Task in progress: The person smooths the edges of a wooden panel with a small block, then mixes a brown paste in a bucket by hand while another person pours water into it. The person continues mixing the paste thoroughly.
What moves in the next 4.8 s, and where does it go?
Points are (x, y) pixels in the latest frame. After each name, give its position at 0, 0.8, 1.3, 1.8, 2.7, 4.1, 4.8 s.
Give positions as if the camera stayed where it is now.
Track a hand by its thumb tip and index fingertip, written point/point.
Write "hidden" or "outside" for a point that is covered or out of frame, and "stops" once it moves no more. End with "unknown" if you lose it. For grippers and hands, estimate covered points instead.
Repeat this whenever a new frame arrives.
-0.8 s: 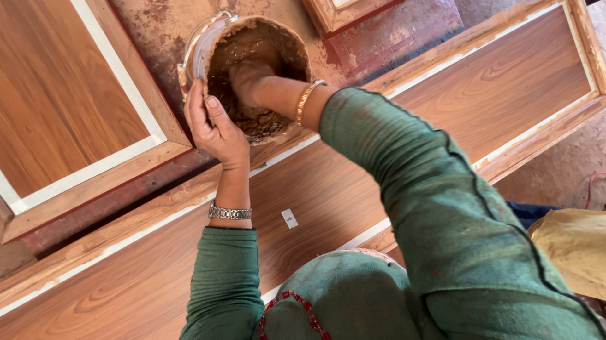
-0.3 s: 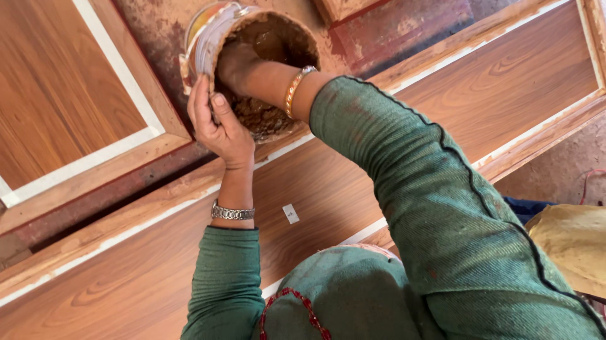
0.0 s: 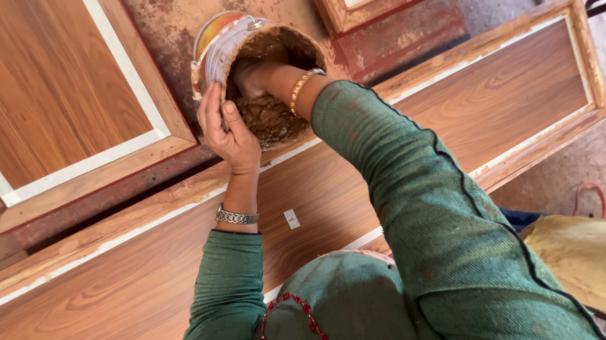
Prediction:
small paint bucket of brown paste: (258, 79) (245, 63) (219, 59) (215, 52) (175, 19) (190, 22) (190, 22)
metal scraper with a lump of brown putty: hidden (243, 78) (227, 16) outside (273, 12) (276, 86) (283, 83)
left hand: (225, 99)/(215, 81) (181, 72)/(187, 59) (200, 135)/(204, 127) (201, 111)/(240, 95) (147, 39)/(194, 43) (251, 147)/(235, 138) (242, 131)/(230, 126)
right hand: (246, 88)/(242, 79) (251, 80)/(241, 76) (240, 13)/(235, 7) outside (282, 24)/(276, 7) (292, 96)/(289, 96) (313, 142)/(314, 122)

